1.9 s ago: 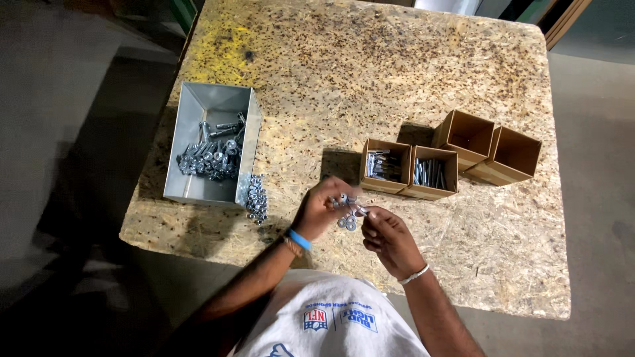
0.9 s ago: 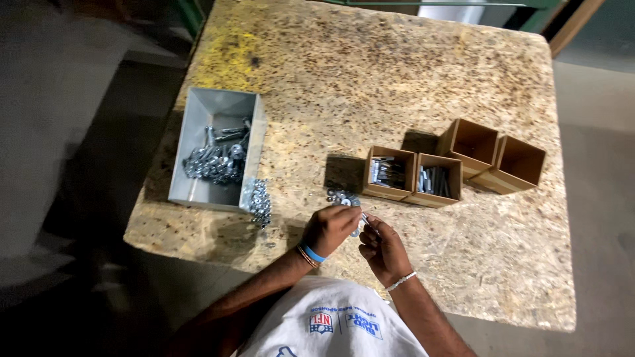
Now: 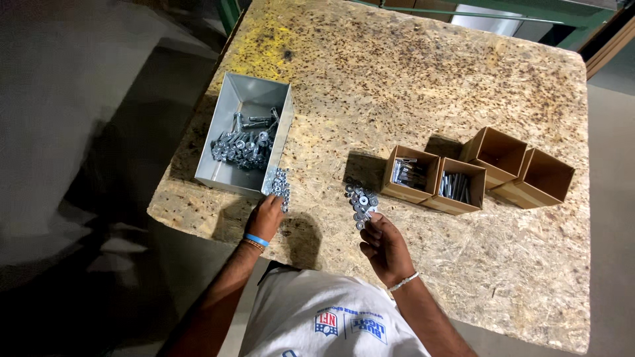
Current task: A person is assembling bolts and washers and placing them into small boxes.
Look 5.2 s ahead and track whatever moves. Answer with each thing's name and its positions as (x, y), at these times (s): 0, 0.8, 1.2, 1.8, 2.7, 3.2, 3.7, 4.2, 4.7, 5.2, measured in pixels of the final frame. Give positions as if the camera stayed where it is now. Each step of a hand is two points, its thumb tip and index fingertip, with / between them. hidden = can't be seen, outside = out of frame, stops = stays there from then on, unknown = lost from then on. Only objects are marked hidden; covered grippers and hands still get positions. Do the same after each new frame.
silver anchor bolt: (372, 217) (373, 225) (374, 222) (373, 219) (264, 132) hidden hidden hidden hidden hidden
silver anchor bolt: hidden hidden hidden hidden hidden hidden hidden (476, 207) (428, 216) (409, 225)
silver metal sleeve: hidden hidden hidden hidden hidden hidden hidden (422, 167) (385, 205) (378, 217)
flat steel washer: (370, 213) (359, 221) (362, 219) (361, 216) hidden hidden hidden hidden hidden hidden
left hand: (279, 210)/(283, 203) (358, 222)/(356, 213) (356, 224)/(361, 221) (347, 214)/(354, 214) (265, 152)/(266, 141) (339, 148)/(338, 148) (413, 181)/(413, 180) (421, 173)/(419, 169) (395, 209)/(403, 198) (385, 221)/(394, 213)
right hand: (371, 222)/(370, 221) (363, 227)/(364, 223) (365, 224)/(364, 223) (364, 220)/(364, 219) (420, 185)/(425, 172) (455, 185)/(454, 190) (462, 185)/(471, 192) (486, 213)/(480, 213) (421, 212)/(424, 214) (415, 226)/(418, 232)

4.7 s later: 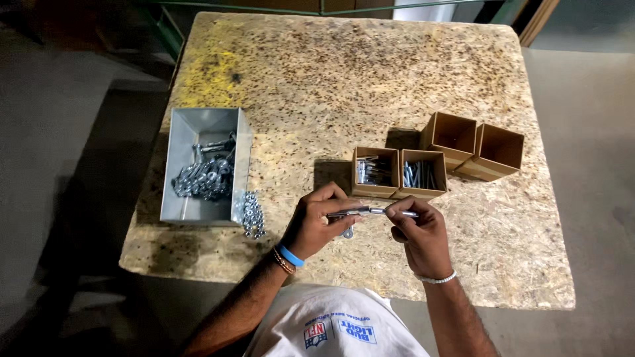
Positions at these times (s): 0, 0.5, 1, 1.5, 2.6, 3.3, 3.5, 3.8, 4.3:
silver anchor bolt: (393, 212) (378, 225) (350, 233) (390, 239) (341, 237) (335, 235) (335, 237) stops
silver metal sleeve: (348, 212) (343, 225) (348, 232) (390, 239) hidden hidden hidden hidden hidden
left hand: (358, 214)/(363, 202) (351, 227)/(358, 218) (371, 238)/(368, 222) (333, 213)/(333, 205) (330, 245)/(329, 234) (261, 243)/(254, 238) (264, 241)/(260, 237) (315, 247)/(312, 236) (319, 240)/(322, 236)
right hand: (386, 210)/(389, 212) (384, 224)/(388, 229) (367, 236)/(357, 237) (388, 234)/(387, 237) (340, 241)/(341, 243) (336, 237)/(338, 237) (336, 241)/(337, 241) (329, 245)/(330, 244) (330, 242)/(333, 243)

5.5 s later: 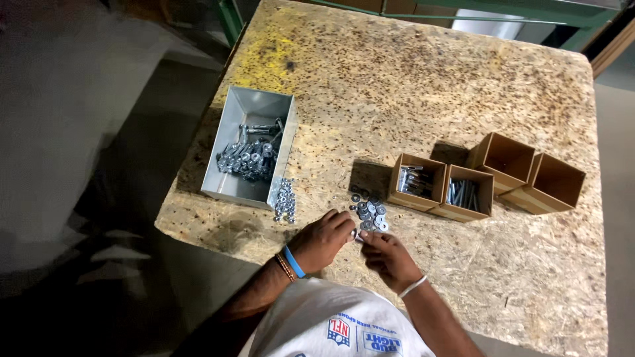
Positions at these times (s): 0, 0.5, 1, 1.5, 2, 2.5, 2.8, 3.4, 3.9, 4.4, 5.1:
silver anchor bolt: (358, 236) (320, 202) hidden hidden hidden hidden hidden hidden hidden hidden hidden
silver anchor bolt: hidden hidden hidden hidden hidden hidden (512, 237) (419, 221) (386, 240) (411, 256) (400, 244)
silver metal sleeve: hidden hidden hidden hidden hidden hidden (429, 184) (391, 212) hidden hidden hidden
left hand: (350, 233)/(351, 235) (311, 200)/(312, 198) (260, 144)/(263, 141) (390, 184)/(393, 184) (408, 173)/(410, 170) (419, 183)/(417, 186) (422, 181)/(425, 180) (403, 218)/(406, 209) (387, 226)/(381, 215) (356, 210)/(356, 201) (352, 192)/(355, 186)
right hand: (360, 234)/(365, 243) (358, 215)/(356, 208) (448, 195)/(453, 195) (457, 189)/(456, 188) (466, 183)/(464, 186) (557, 194)/(561, 192) (521, 229)/(514, 225) (419, 224)/(423, 221) (395, 243)/(389, 242) (410, 249)/(414, 257) (398, 240)/(402, 246)

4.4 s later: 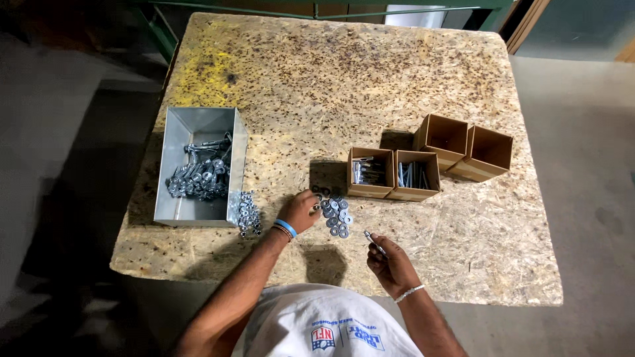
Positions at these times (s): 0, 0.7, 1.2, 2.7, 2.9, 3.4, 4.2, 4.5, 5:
silver anchor bolt: (375, 244) (362, 234) (358, 227) (357, 223) (356, 219) (356, 220) (354, 220) (344, 226) (261, 193)
flat steel washer: hidden (312, 189) (347, 215) (344, 221) (343, 216) (345, 219) (341, 218) hidden hidden
left hand: (319, 210)/(317, 201) (312, 193)/(314, 187) (345, 216)/(350, 213) (342, 224)/(341, 213) (340, 221)/(339, 211) (343, 222)/(343, 214) (318, 222)/(325, 217) (329, 226)/(322, 230) (249, 195)/(256, 197)
right hand: (372, 237)/(377, 244) (359, 230)/(363, 236) (354, 219)/(355, 226) (349, 224)/(349, 224) (350, 220)/(350, 220) (352, 220)/(351, 223) (345, 223)/(344, 223) (338, 228)/(339, 230) (314, 209)/(316, 207)

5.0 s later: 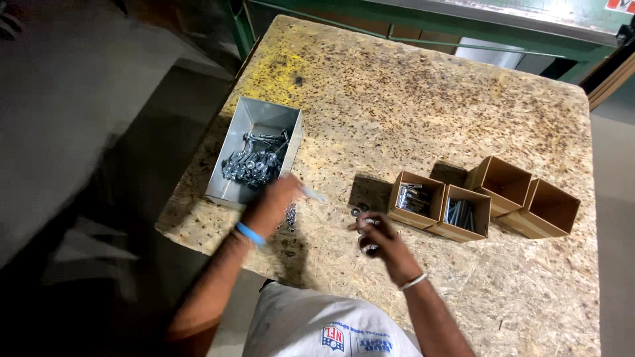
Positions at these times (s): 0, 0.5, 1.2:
left hand: (300, 192)/(305, 196) (247, 164)/(246, 163) (385, 195)/(388, 200)
right hand: (359, 222)/(359, 220) (487, 211)/(491, 211) (466, 206)/(464, 209)

